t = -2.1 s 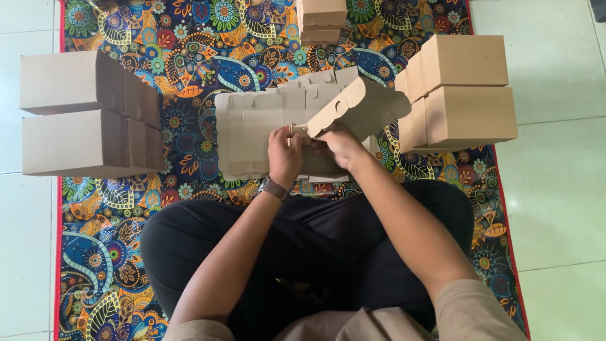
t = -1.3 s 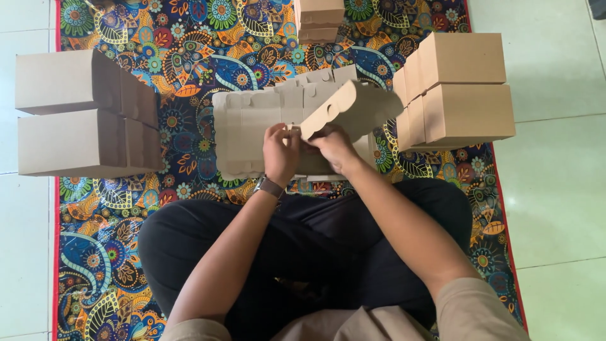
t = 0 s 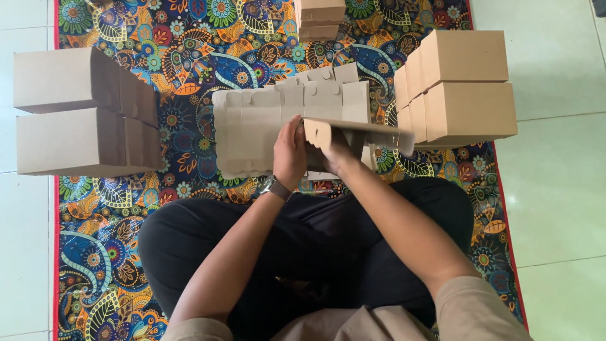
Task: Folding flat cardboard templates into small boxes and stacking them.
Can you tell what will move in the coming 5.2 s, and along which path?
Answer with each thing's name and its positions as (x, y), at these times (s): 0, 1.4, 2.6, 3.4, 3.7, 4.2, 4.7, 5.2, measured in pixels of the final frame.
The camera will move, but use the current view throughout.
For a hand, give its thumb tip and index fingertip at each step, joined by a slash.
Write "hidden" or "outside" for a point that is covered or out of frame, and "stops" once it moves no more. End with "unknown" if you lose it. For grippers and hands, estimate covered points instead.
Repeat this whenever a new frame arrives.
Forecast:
brown cardboard box with scalloped lid: (348, 142) (292, 111) (269, 139) (269, 139) (269, 139) (269, 138) (271, 144) (272, 134)
left hand: (301, 129)/(299, 115) (304, 134)/(287, 150) (290, 137)/(296, 131) (306, 131)/(304, 136) (307, 131)/(305, 135) (305, 133)/(302, 137) (303, 144)/(303, 147) (305, 134)/(303, 144)
right hand: (308, 132)/(306, 142) (328, 107)/(348, 97) (302, 133)/(310, 113) (311, 123)/(318, 132) (311, 124)/(319, 132) (312, 124)/(318, 130) (310, 120)/(313, 128) (309, 122)/(320, 131)

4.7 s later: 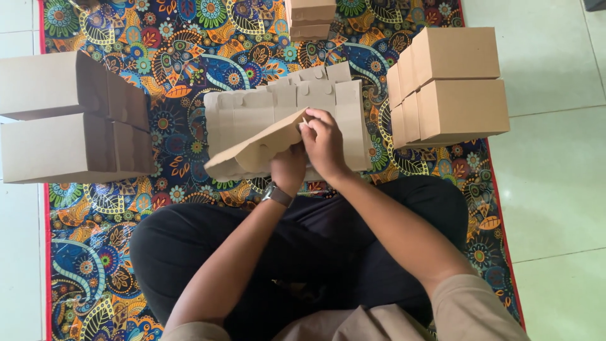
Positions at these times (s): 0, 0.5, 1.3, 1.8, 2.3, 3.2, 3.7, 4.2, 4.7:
brown cardboard box with scalloped lid: (263, 148) (264, 139) (267, 139) (267, 140) (259, 132) (288, 108) (290, 118) (293, 124) (294, 125)
left hand: (296, 147)/(297, 150) (297, 137)/(296, 147) (299, 139)/(298, 132) (299, 139)/(302, 125) (296, 131)/(298, 133) (246, 93)/(229, 79) (278, 111)/(266, 86) (295, 125)/(302, 104) (297, 112)/(298, 111)
right hand: (302, 123)/(305, 132) (301, 125)/(312, 135) (308, 122)/(314, 133) (302, 120)/(308, 126) (297, 125)/(300, 130) (320, 126)/(317, 123) (315, 110)/(328, 117) (326, 101)/(327, 98) (311, 117)/(313, 113)

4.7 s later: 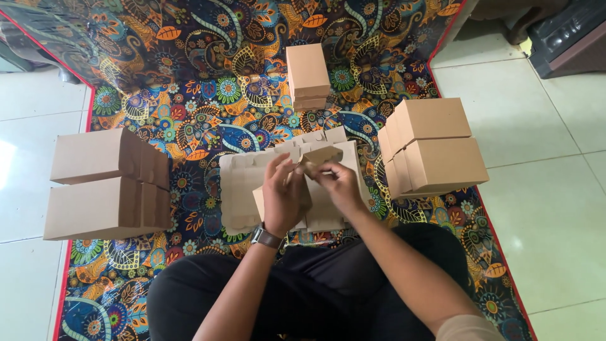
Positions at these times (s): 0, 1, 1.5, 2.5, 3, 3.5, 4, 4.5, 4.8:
brown cardboard box with scalloped lid: (298, 182) (298, 181) (316, 188) (308, 190) (296, 188) (298, 190) (298, 186) stops
left hand: (300, 171)/(302, 170) (304, 174)/(307, 173) (315, 177)/(303, 166) (283, 174)/(279, 157) (265, 157)/(246, 159) (285, 173)/(283, 164) (280, 179)/(282, 166) (302, 179)/(300, 173) (302, 179)/(300, 174)
right hand: (313, 175)/(314, 171) (305, 176)/(306, 178) (310, 175)/(311, 171) (300, 181)/(305, 180) (325, 163)/(325, 162) (309, 174)/(307, 170) (316, 167)/(312, 165) (308, 172)/(311, 173) (307, 173)/(310, 175)

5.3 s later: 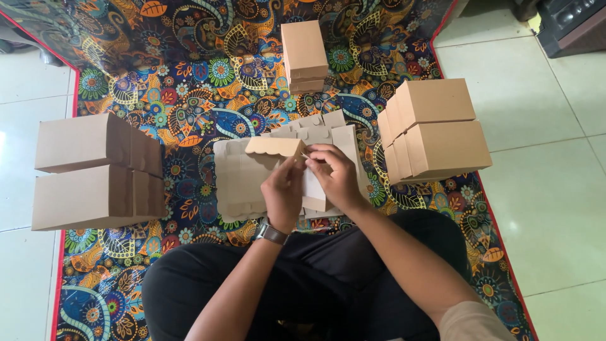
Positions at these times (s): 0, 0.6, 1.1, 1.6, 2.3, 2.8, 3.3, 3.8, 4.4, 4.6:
brown cardboard box with scalloped lid: (290, 170) (286, 174) (292, 167) (292, 166) (282, 173) (287, 181) (286, 183) (294, 163) (294, 162) (299, 168)
left hand: (300, 166)/(299, 159) (302, 164)/(303, 166) (305, 169)/(302, 153) (303, 170)/(296, 155) (299, 162)/(300, 157) (297, 160)/(299, 168) (289, 164)/(292, 175) (262, 165)/(263, 146) (259, 167)/(261, 150) (263, 174)/(269, 156)
right hand: (306, 159)/(308, 159) (309, 161)/(309, 162) (304, 165)/(310, 160) (304, 162)/(307, 160) (308, 164)/(310, 161) (298, 171)/(303, 158) (298, 171)/(305, 154) (322, 149)/(321, 127) (331, 142)/(324, 139) (331, 149)/(326, 142)

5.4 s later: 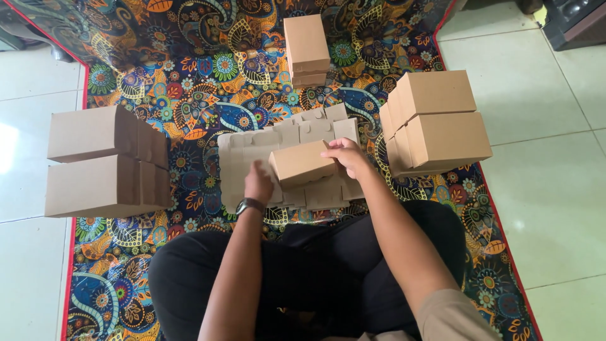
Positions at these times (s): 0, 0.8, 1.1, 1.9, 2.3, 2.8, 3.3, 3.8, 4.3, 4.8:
brown cardboard box with scalloped lid: (303, 164) (304, 163) (305, 163) (303, 164) (292, 164) (311, 57) (308, 41) (292, 33) (299, 33) (302, 26)
left hand: (270, 178)/(267, 168) (292, 176)/(281, 178) (292, 175)/(279, 178) (293, 177)/(275, 168) (267, 163)/(265, 159) (264, 148)/(253, 137) (279, 153)/(270, 143) (280, 154)/(271, 145) (280, 153)/(271, 145) (282, 164)/(268, 152)
right hand: (321, 153)/(329, 145) (323, 161)/(330, 148) (322, 161)/(329, 147) (323, 163)/(329, 143) (313, 156)/(315, 146) (326, 61)/(335, 65) (321, 44)/(332, 45) (294, 42)/(306, 26) (294, 66)/(290, 41) (302, 76)/(298, 49)

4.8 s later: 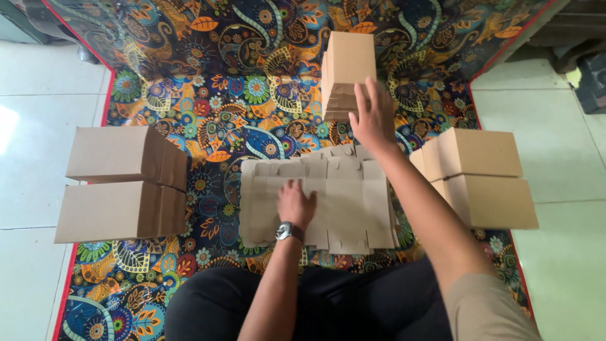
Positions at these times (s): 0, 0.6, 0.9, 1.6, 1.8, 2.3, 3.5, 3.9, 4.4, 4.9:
flat cardboard box template: (316, 204) (322, 198) (325, 197) (328, 203) (329, 205) (332, 207) (376, 186) (407, 170) (356, 214) (328, 193)
left hand: (315, 195)/(300, 180) (266, 199)/(262, 194) (269, 197)/(263, 186) (268, 200)/(263, 193) (268, 200)/(264, 193) (276, 205)/(267, 193) (327, 232)/(325, 210) (360, 227)/(351, 192) (293, 201)/(284, 190) (295, 204)/(282, 189)
right hand: (352, 110)/(354, 84) (383, 208)/(390, 197) (381, 203)/(393, 188) (385, 195)/(393, 186) (388, 197)/(392, 192) (387, 195)/(395, 194) (358, 196)/(364, 201) (369, 196)/(372, 190) (349, 243)/(349, 214) (333, 247)/(335, 247)

